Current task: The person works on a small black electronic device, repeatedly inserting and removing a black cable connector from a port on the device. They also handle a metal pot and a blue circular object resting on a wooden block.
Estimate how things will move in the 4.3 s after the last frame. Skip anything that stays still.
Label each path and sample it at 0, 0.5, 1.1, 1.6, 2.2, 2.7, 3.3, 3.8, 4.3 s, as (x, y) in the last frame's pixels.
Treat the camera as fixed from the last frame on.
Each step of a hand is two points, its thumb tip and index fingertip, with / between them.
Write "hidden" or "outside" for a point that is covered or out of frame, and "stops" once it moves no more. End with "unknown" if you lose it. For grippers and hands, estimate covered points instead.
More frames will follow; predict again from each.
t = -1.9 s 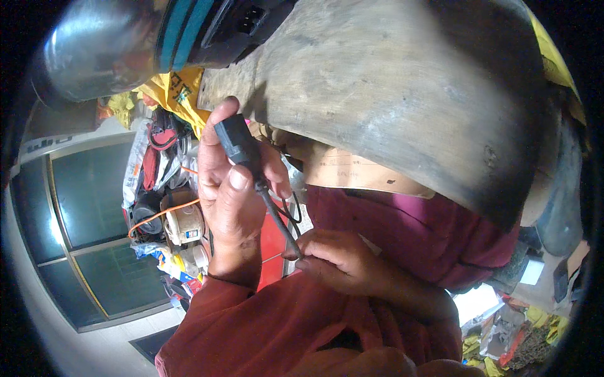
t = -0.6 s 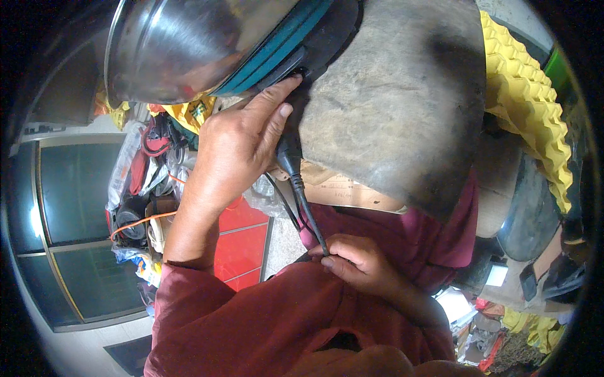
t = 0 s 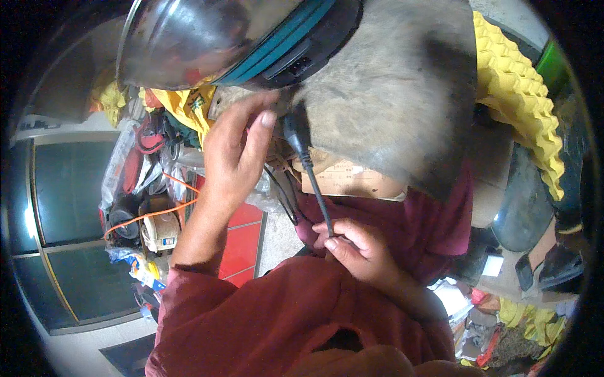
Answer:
black power cord with connector: (296, 132) (292, 132) (255, 129) (329, 131) (315, 145) (314, 164) (300, 196) (303, 181) (294, 175)
left hand: (276, 118)/(278, 100) (282, 150)/(328, 156) (274, 151)/(320, 105) (339, 170)/(395, 130) (336, 167)/(335, 118) (333, 170)/(341, 123) (345, 220)/(358, 163) (319, 210)/(325, 168) (321, 189)/(313, 159)
right hand: (328, 244)/(317, 230) (326, 242)/(315, 243) (403, 234)/(401, 215) (388, 262)/(391, 244) (370, 202)/(368, 183) (364, 201)/(364, 178) (356, 217)/(351, 197) (356, 221)/(352, 202) (337, 208)/(339, 192)

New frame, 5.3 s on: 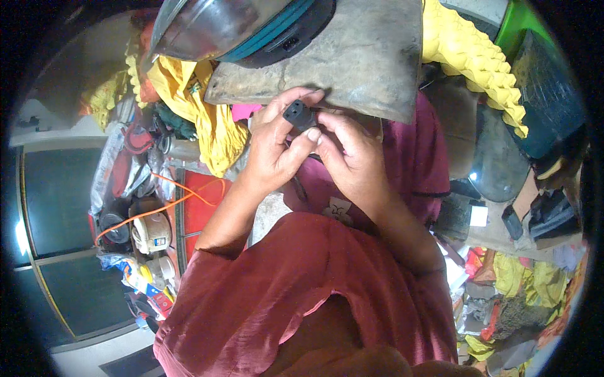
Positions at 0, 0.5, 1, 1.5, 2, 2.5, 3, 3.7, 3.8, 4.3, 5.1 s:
black power cord with connector: (299, 115) (339, 75) (334, 52) (311, 47) (307, 48) (302, 45) (299, 44) (300, 44) stops
left hand: (318, 132)/(315, 102) (300, 74)/(291, 52) (296, 69)/(293, 47) (293, 75)/(295, 56) (266, 75)/(270, 65) (218, 51)/(222, 44) (216, 40)/(225, 35) stops
right hand: (319, 141)/(320, 115) (360, 102)/(364, 85) (358, 71)/(362, 62) (331, 55)/(340, 51) (323, 54)/(332, 52) (313, 51)/(327, 48) (310, 58)/(322, 55) (308, 58)/(323, 56) (310, 59)/(324, 57) (306, 59)/(322, 55) (316, 58)/(323, 46)

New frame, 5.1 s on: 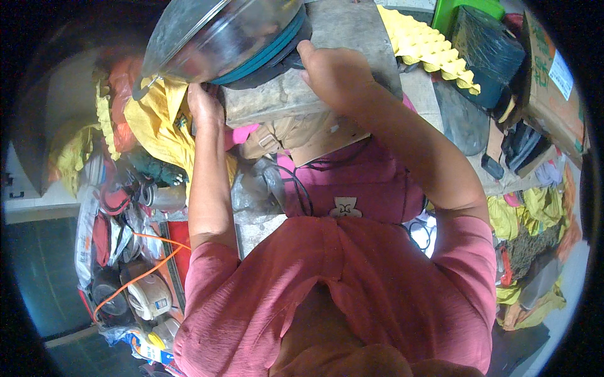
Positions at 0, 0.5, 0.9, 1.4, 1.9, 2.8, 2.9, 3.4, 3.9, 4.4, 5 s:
right hand: (306, 71)/(311, 59) (309, 75)/(321, 70) (308, 73)/(316, 65) (316, 71)/(321, 64) (312, 71)/(316, 65) (307, 73)/(317, 64) (308, 73)/(317, 64) (315, 60)/(331, 63) (316, 67)/(327, 53) (305, 71)/(314, 59) (299, 71)/(311, 61)

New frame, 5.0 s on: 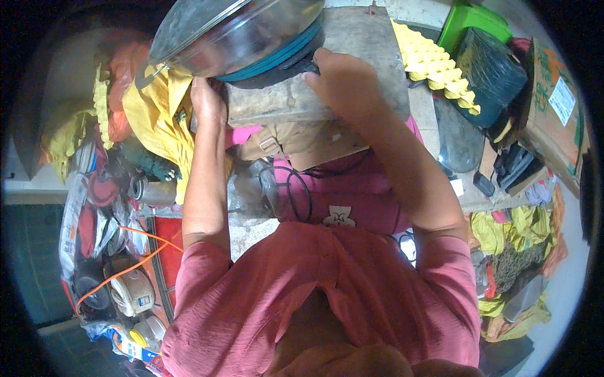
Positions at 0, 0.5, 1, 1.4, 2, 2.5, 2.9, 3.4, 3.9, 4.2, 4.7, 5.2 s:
left hand: (201, 68)/(209, 61) (201, 69)/(209, 62) (199, 68)/(208, 61) (201, 67)/(210, 60) (202, 68)/(210, 61) (202, 67)/(211, 61) (202, 67)/(211, 61) (202, 65)/(210, 59) (202, 64)/(210, 62) (205, 65)/(212, 60) (207, 64)/(212, 62) (213, 72)/(215, 63)

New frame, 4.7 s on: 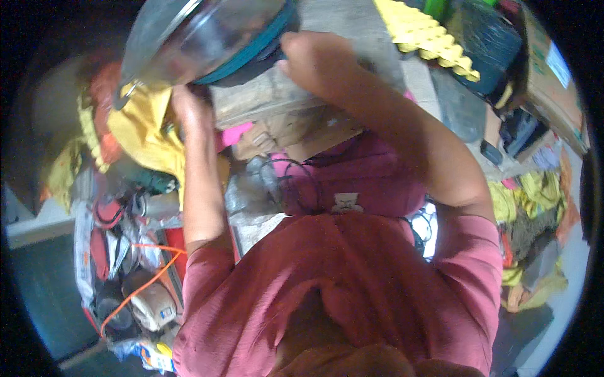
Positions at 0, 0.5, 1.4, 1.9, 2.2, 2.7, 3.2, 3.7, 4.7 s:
black power cord with connector: (278, 56) (272, 56) (282, 57) (277, 56) (283, 54) (281, 52) (287, 54) (285, 55) (339, 61)
left hand: (182, 73)/(188, 70) (190, 80)/(191, 71) (178, 76)/(185, 67) (179, 76)/(184, 69) (180, 75)/(186, 68) (193, 77)/(192, 65) (214, 84)/(199, 67) (212, 85)/(193, 65) (231, 115)/(225, 104)
right hand: (282, 65)/(292, 53) (287, 64)/(289, 58) (286, 69)/(299, 58) (284, 62)/(293, 60) (287, 62)/(298, 56) (284, 63)/(297, 53) (286, 64)/(301, 54) (287, 67)/(303, 57) (342, 77)/(357, 60)

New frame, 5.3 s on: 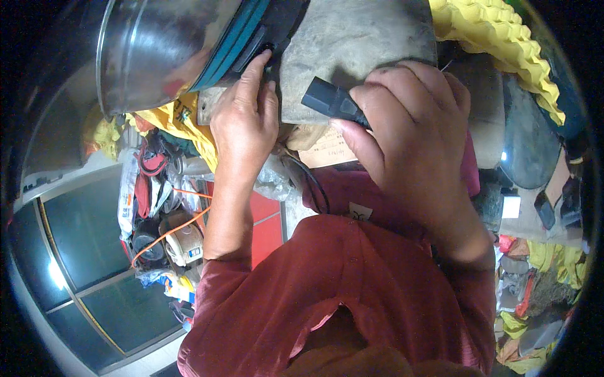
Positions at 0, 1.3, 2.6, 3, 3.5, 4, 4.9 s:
black power cord with connector: (332, 101) (326, 109) (326, 174) (309, 204) (261, 148) (285, 64) (267, 57)
left hand: (269, 83)/(265, 54) (267, 92)/(262, 55) (320, 202)/(296, 164) (296, 226)/(275, 201) (234, 161)/(255, 126) (197, 92)/(196, 81) (178, 54)/(185, 46)
right hand: (352, 132)/(363, 100) (354, 139)/(360, 109) (345, 202)/(338, 155) (323, 198)/(309, 164) (310, 175)/(312, 152) (307, 82)/(327, 73) (280, 66)/(299, 51)

